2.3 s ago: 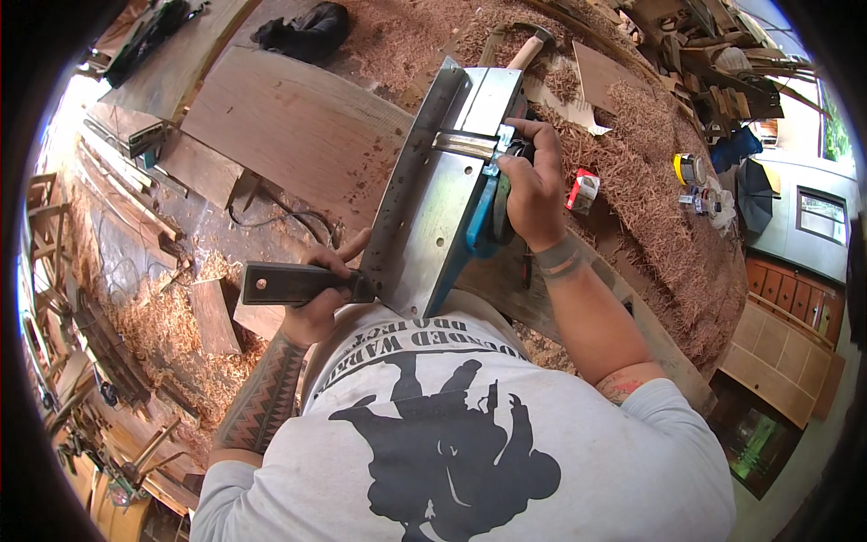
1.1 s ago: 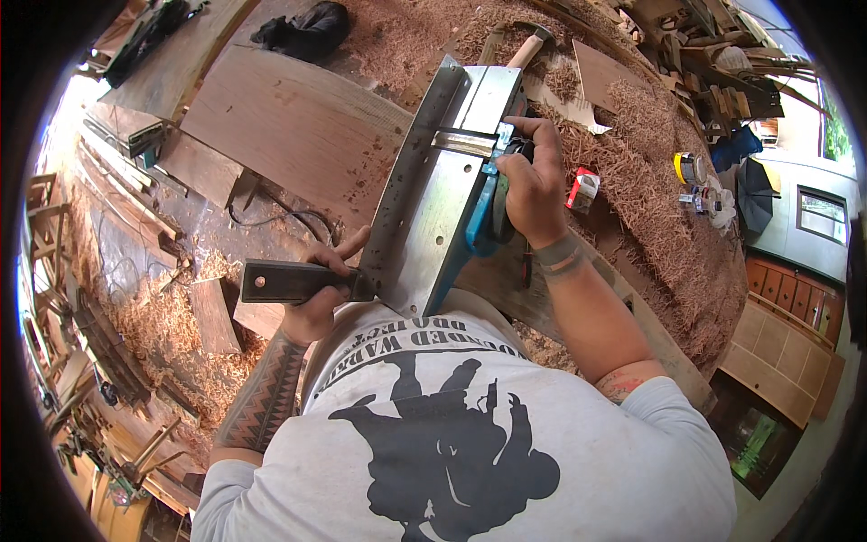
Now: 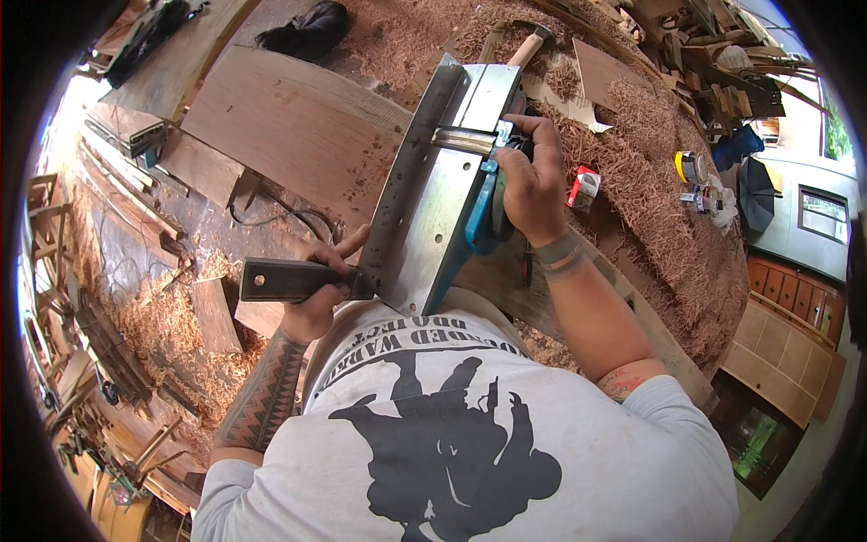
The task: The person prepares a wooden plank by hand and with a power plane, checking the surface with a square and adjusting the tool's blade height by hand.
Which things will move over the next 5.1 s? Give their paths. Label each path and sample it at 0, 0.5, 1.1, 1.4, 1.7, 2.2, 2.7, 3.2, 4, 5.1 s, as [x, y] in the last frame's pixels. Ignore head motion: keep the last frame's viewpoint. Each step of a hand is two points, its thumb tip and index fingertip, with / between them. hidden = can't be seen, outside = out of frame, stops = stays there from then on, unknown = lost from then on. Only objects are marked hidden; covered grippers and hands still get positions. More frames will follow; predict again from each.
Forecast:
metal try square with black handle: [387, 217] [387, 216] [388, 216] [387, 217] [387, 217] [388, 216] [388, 215] [388, 214] [396, 216] [427, 232]
left hand: [336, 292]/[338, 270] [338, 292]/[338, 271] [336, 291]/[339, 273] [336, 290]/[338, 271] [336, 289]/[338, 270] [337, 290]/[337, 269] [335, 289]/[336, 268] [336, 287]/[336, 266] [347, 295]/[339, 270] [369, 308]/[367, 285]
right hand: [498, 156]/[501, 137] [500, 158]/[504, 132] [501, 152]/[504, 133] [503, 149]/[506, 131] [503, 151]/[507, 132] [505, 148]/[507, 130] [505, 147]/[508, 129] [505, 144]/[508, 128] [498, 156]/[499, 144] [495, 157]/[501, 156]

